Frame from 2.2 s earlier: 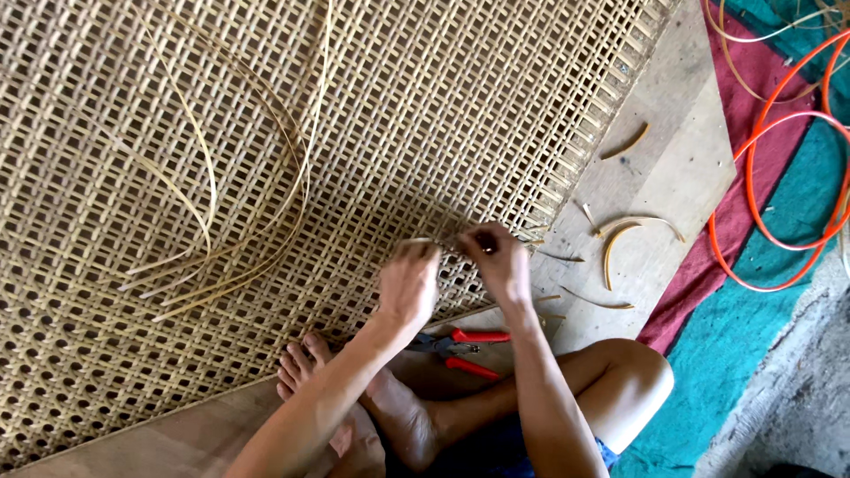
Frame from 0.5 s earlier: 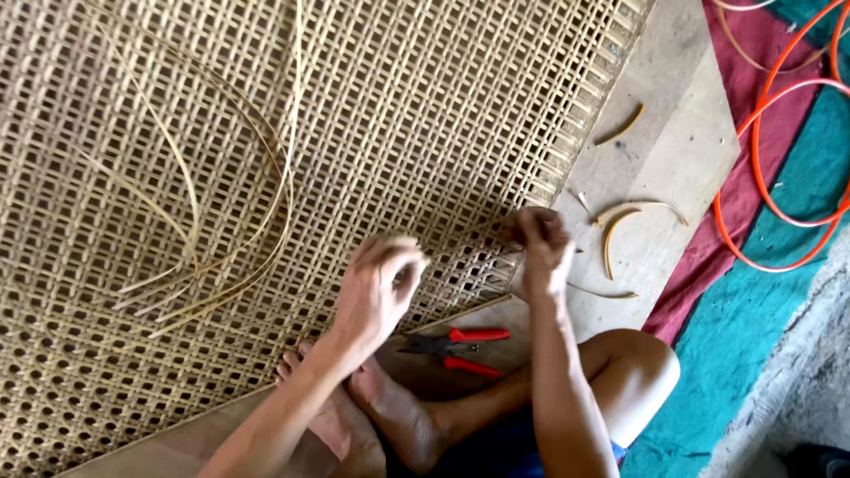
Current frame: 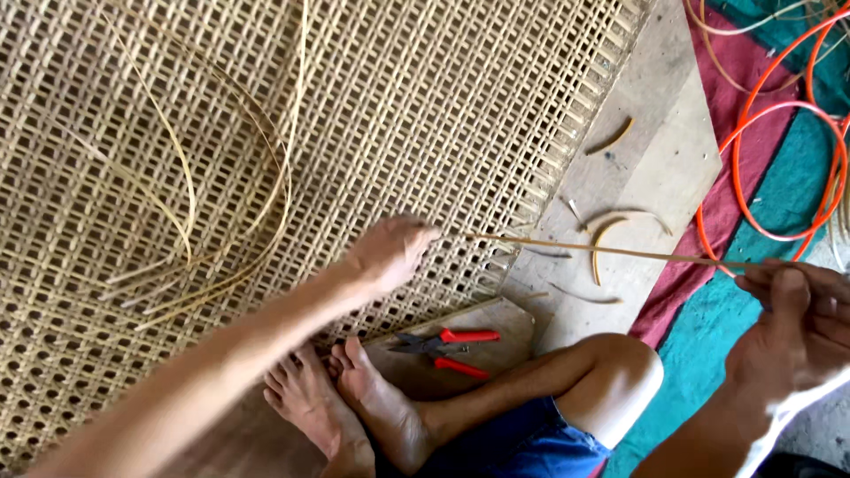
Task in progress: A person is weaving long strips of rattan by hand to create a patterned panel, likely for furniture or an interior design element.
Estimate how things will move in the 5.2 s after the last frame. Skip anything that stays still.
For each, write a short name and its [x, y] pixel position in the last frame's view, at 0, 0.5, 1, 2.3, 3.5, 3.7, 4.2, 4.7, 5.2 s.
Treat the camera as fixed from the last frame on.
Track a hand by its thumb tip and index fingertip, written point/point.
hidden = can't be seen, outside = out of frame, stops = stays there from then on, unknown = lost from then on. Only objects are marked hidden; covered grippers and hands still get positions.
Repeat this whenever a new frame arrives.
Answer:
short thin rattan strip: [598, 248] [624, 268] [480, 257] [540, 222] [494, 237] [497, 233] [516, 222] [529, 215] [634, 217]
left hand: [411, 244]/[434, 236] [544, 285]/[545, 253] [454, 282]/[440, 296] [518, 240]/[522, 227] [487, 253]/[494, 248] [493, 251]/[495, 247] [463, 265]/[467, 258] [468, 240]/[468, 234] [548, 237]/[554, 215]
right hand: [787, 268]/[789, 270] [749, 282]/[747, 288] [500, 245]/[508, 242] [556, 211]/[559, 209] [500, 228]/[502, 222] [500, 226]/[505, 217] [542, 200]/[545, 199] [580, 190]/[581, 193] [731, 217]/[733, 224]

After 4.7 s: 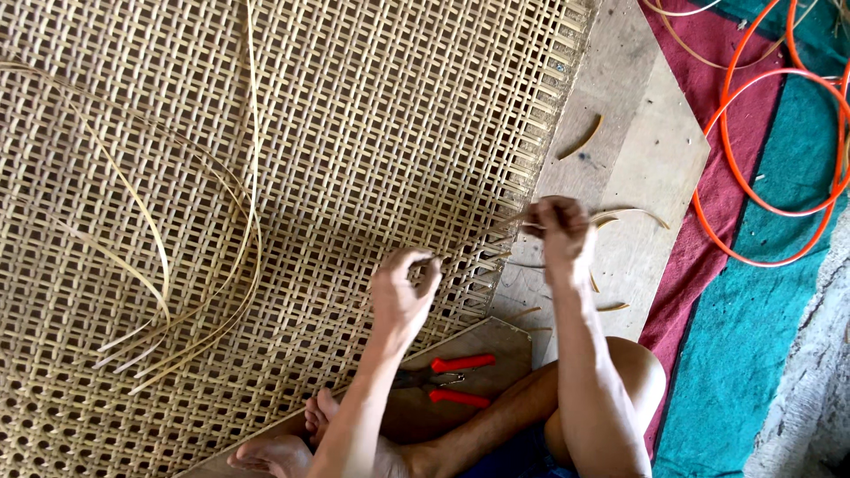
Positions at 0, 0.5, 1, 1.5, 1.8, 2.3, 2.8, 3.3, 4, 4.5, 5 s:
red-handled cutters: [437, 380] [437, 380] [437, 380] [437, 380] [437, 380] [437, 380] [437, 380] [437, 380] [437, 380] [437, 380] [456, 372]
short thin rattan strip: [491, 231] [602, 221] [489, 247] [488, 248] [486, 254] [488, 253] [485, 254] [498, 222] [576, 203] [608, 194] [608, 194]
left hand: [431, 264]/[431, 259] [515, 251]/[517, 228] [483, 275]/[481, 281] [489, 283]/[493, 284] [489, 281]/[493, 287] [487, 281]/[492, 286] [483, 282]/[488, 287] [479, 242]/[482, 246] [469, 241]/[473, 229] [244, 363]/[298, 333] [260, 441]/[242, 431]
right hand: [541, 198]/[544, 202] [696, 206]/[700, 212] [500, 229]/[501, 224] [492, 239]/[498, 228] [495, 240]/[501, 231] [495, 240]/[504, 232] [495, 240]/[504, 232] [497, 219]/[514, 204] [666, 178]/[676, 186] [475, 353]/[477, 319] [456, 387]/[442, 347]

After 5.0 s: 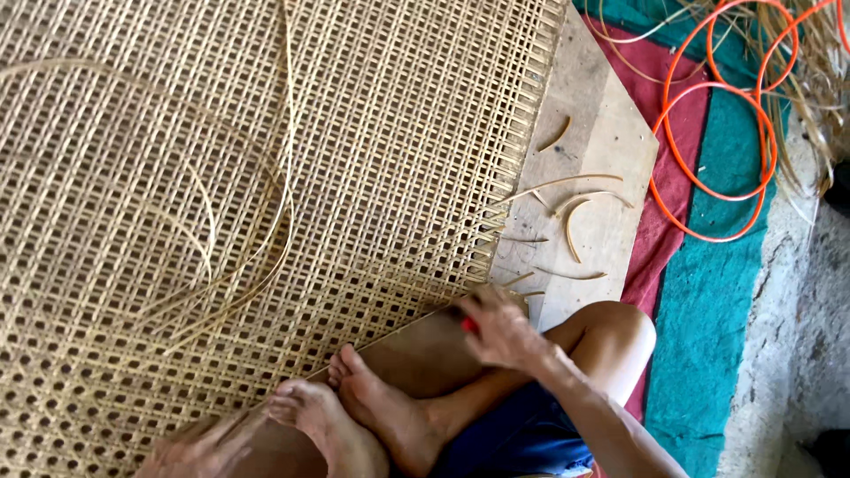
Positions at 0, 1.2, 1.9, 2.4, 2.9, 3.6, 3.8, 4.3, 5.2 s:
red-handled cutters: [467, 321] [520, 251] [394, 359] [397, 350] stops
left hand: [279, 415]/[264, 403] [290, 456]/[300, 429] outside outside/[321, 467] [270, 254]/[319, 243] [286, 246]/[331, 237] [283, 241]/[323, 237] [245, 235]/[291, 233] [171, 221]/[237, 216]
right hand: [469, 331]/[454, 300] [504, 248]/[514, 247] [382, 379]/[380, 334] [412, 264]/[395, 256] [432, 258]/[405, 265] [433, 246]/[408, 268] [427, 248]/[406, 263] [521, 233]/[538, 226] [500, 223]/[509, 223]

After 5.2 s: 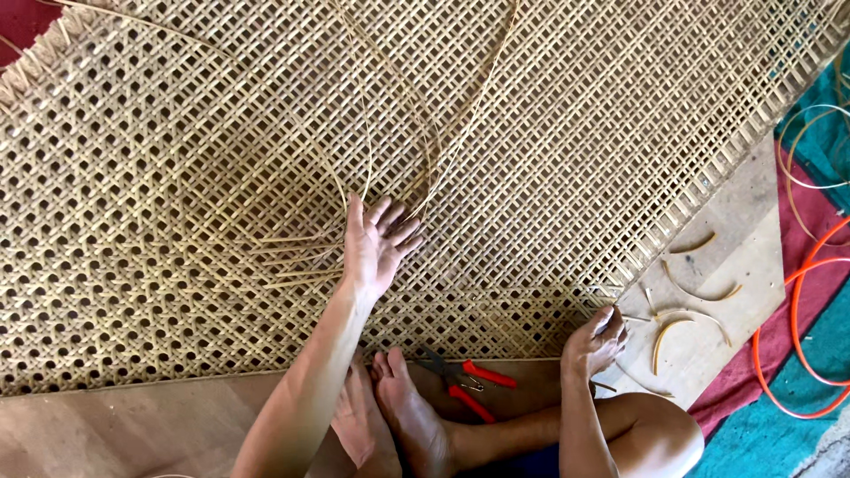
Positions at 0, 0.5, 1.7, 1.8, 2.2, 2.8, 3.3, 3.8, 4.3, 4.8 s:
left hand: [352, 191]/[390, 199] [351, 180]/[393, 192] [399, 231]/[418, 240] [395, 231]/[417, 241] [387, 228]/[417, 241] [419, 257]/[441, 262] [423, 257]/[440, 262] [383, 269]/[414, 270] [382, 261]/[418, 266] [345, 226]/[379, 235]

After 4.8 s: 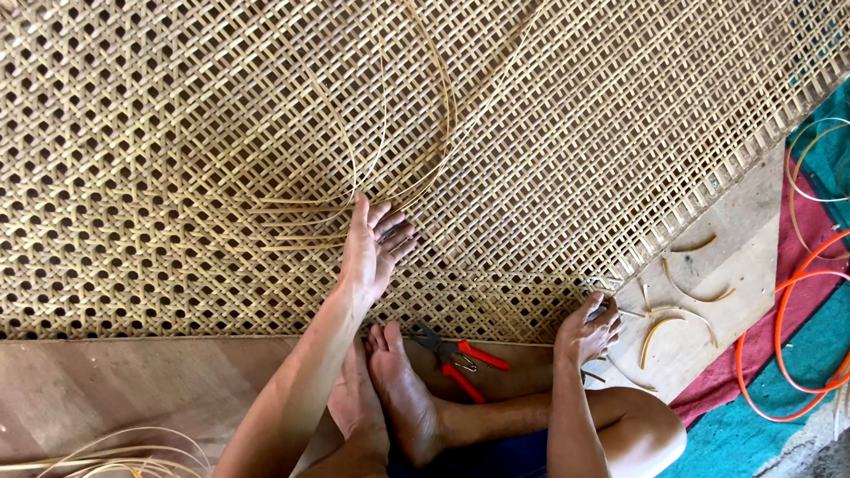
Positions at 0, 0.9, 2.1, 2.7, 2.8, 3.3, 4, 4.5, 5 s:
left hand: [358, 190]/[389, 205] [314, 154]/[354, 169] [264, 96]/[314, 121] [239, 56]/[285, 86] [248, 58]/[288, 89] [252, 81]/[295, 101] [273, 134]/[319, 153] [322, 169]/[355, 190] [322, 167]/[356, 187]

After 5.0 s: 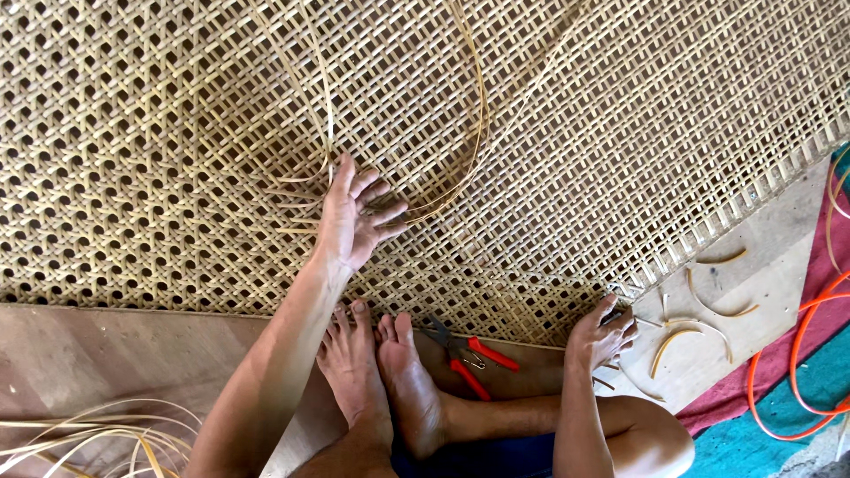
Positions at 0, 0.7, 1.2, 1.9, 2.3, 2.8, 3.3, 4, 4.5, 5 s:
left hand: [345, 153]/[377, 173] [358, 181]/[388, 190] [394, 213]/[418, 226] [351, 218]/[382, 224] [354, 214]/[391, 225] [319, 173]/[356, 187] [280, 145]/[330, 152] [248, 86]/[292, 112] [212, 44]/[268, 75] [192, 69]/[252, 89]

